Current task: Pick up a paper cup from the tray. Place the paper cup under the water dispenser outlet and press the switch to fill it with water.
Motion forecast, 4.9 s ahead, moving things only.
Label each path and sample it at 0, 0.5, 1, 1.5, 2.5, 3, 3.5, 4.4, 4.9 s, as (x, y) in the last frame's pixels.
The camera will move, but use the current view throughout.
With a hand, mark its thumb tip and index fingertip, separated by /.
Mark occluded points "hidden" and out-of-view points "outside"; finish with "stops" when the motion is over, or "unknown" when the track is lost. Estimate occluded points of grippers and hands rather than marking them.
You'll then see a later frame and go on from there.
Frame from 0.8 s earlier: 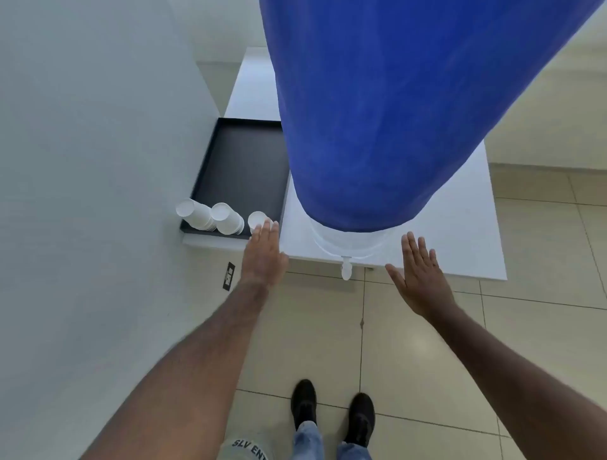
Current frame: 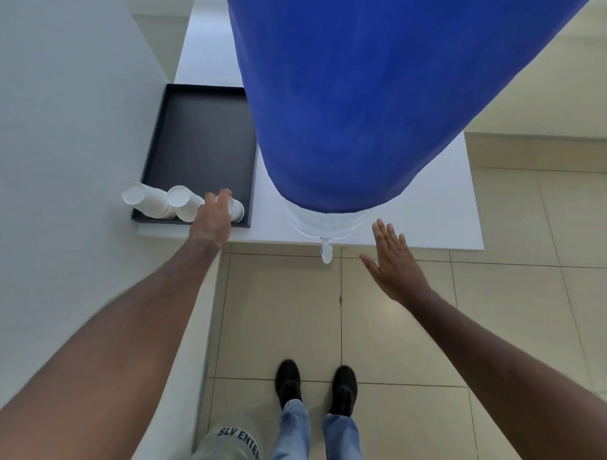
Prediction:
white paper cup: (232, 210) (254, 246) (311, 291) (326, 289) (321, 263) stops
left hand: (219, 217)/(227, 197) (238, 250)/(232, 240) (294, 297)/(306, 294) (300, 292)/(306, 289) (327, 258)/(328, 248) (326, 245)/(327, 243) stops
right hand: (364, 255)/(377, 226) (360, 280)/(371, 243) (319, 319)/(336, 273) (316, 303)/(328, 277) (310, 273)/(325, 255) stops

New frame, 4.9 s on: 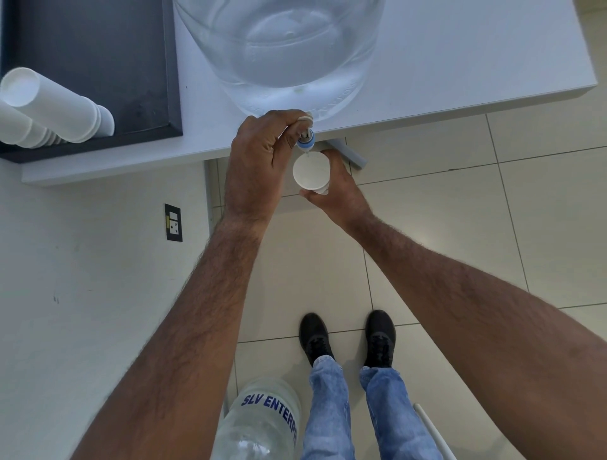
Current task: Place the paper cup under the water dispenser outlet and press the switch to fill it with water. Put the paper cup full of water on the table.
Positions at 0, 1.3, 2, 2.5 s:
white paper cup: (312, 172) (314, 165) (343, 171) (484, 80)
white dispenser tap lever: (305, 120) (306, 142) stops
left hand: (299, 122)/(303, 115) (304, 154)/(305, 129) (310, 157)/(307, 122) (407, 133)/(411, 61)
right hand: (301, 193)/(320, 158) (298, 185)/(318, 152) (327, 192)/(350, 154) (448, 111)/(493, 62)

